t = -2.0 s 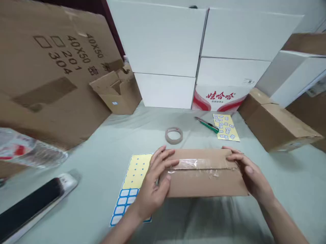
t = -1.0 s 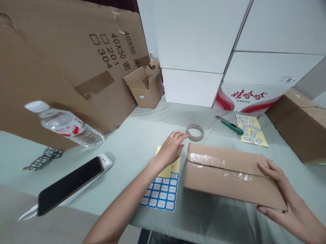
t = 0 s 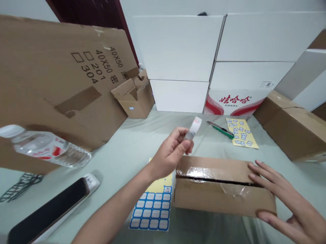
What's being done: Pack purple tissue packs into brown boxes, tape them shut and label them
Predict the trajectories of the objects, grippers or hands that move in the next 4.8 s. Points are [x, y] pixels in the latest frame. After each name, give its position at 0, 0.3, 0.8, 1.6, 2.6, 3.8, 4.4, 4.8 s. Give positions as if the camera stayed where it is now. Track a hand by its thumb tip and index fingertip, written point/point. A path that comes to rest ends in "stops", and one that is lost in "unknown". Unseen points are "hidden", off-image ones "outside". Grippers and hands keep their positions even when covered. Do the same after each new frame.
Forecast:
brown cardboard box: [223, 186] [231, 204] stops
roll of clear tape: [193, 130] [214, 155] [237, 176] [237, 178] [239, 166] [219, 158] [213, 165] [212, 170]
left hand: [191, 140]/[191, 138] [208, 164]/[214, 158] [220, 192]/[220, 198] [231, 210]/[246, 200] [232, 193]/[241, 190] [222, 180]/[232, 169] [195, 162]/[203, 161] [204, 164]/[197, 163]
right hand: [256, 206]/[250, 174] [262, 194]/[258, 172] [253, 166]/[240, 155] [240, 160]/[242, 174] [241, 157]/[235, 139] [245, 172]/[244, 180] [238, 161]/[241, 169] [229, 169]/[234, 173]

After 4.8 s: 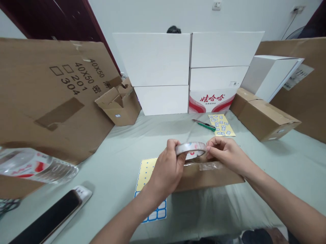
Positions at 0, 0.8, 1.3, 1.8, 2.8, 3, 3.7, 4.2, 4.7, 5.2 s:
brown cardboard box: [204, 172] [203, 170] [202, 170] [200, 168] [197, 168] [200, 166] stops
roll of clear tape: [191, 150] [176, 158] [181, 156] [181, 155] [175, 156] [175, 154] [174, 154] [175, 157] [152, 126] [178, 136]
green utility knife: [205, 125] [205, 125] [205, 125] [205, 125] [205, 125] [205, 125] [212, 123] [213, 177] [231, 134] [201, 133]
left hand: [185, 148]/[180, 149] [175, 157]/[176, 155] [176, 155]/[172, 162] [175, 151]/[169, 157] [172, 151]/[170, 151] [169, 155]/[168, 151] [165, 156]/[166, 150] [166, 157]/[165, 151] [142, 125]/[150, 127] [177, 129]/[175, 126]
right hand: [204, 148]/[209, 152] [214, 155]/[217, 157] [221, 160]/[225, 165] [217, 158]/[221, 164] [217, 168]/[198, 166] [227, 142]/[220, 148] [217, 132]/[217, 129] [223, 184]/[218, 179] [234, 142]/[232, 135] [201, 138]/[202, 135]

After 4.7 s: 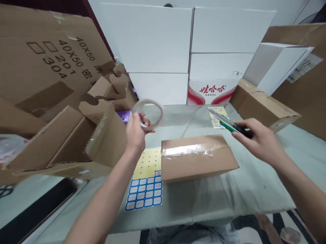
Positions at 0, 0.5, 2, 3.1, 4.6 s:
brown cardboard box: [198, 158] [198, 158] [201, 151] [216, 180] [210, 181]
roll of clear tape: [148, 115] [174, 129] stops
green utility knife: [230, 125] [198, 126] [202, 129] stops
small blue-edged label: hidden hidden [225, 125] [244, 161] [251, 125]
left hand: [136, 113]/[145, 116] [175, 120]/[172, 117] [203, 172]/[204, 138] [178, 185]/[196, 137] [202, 161]/[195, 133]
right hand: [232, 133]/[231, 127] [199, 131]/[200, 127] [220, 127]/[220, 127] [245, 153]/[246, 163] [226, 160]/[247, 129]

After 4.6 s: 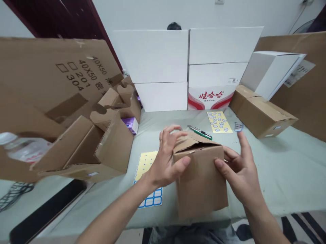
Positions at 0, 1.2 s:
small blue-edged label: [238, 127] [202, 175]
left hand: [191, 157]/[189, 134] [207, 188]/[201, 153]
right hand: [215, 158]/[237, 130] [204, 175]/[205, 180]

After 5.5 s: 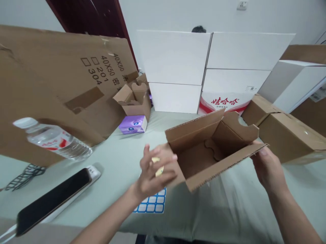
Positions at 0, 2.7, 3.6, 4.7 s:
brown cardboard box: [209, 150] [217, 161] [212, 163] [218, 162]
purple tissue pack: [133, 125] [237, 150] [209, 168] [209, 168]
right hand: [254, 146]/[242, 142] [240, 144]/[233, 138] [242, 181]/[232, 179] [247, 181]/[237, 181]

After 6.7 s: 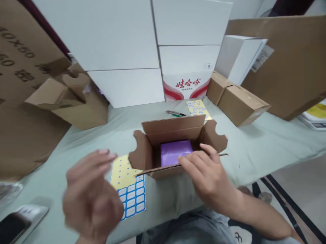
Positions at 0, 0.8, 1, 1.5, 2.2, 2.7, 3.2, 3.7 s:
left hand: [117, 179]/[117, 157] [150, 174]/[148, 176] [151, 173]/[150, 174] [145, 187]/[122, 169] [150, 157]/[130, 128] [129, 152]/[144, 141] [129, 175]/[114, 171] [125, 169]/[113, 158]
right hand: [195, 167]/[179, 161] [207, 151]/[201, 151] [209, 150]/[203, 150] [220, 167]/[224, 141] [204, 147]/[207, 122] [202, 147]/[196, 139] stops

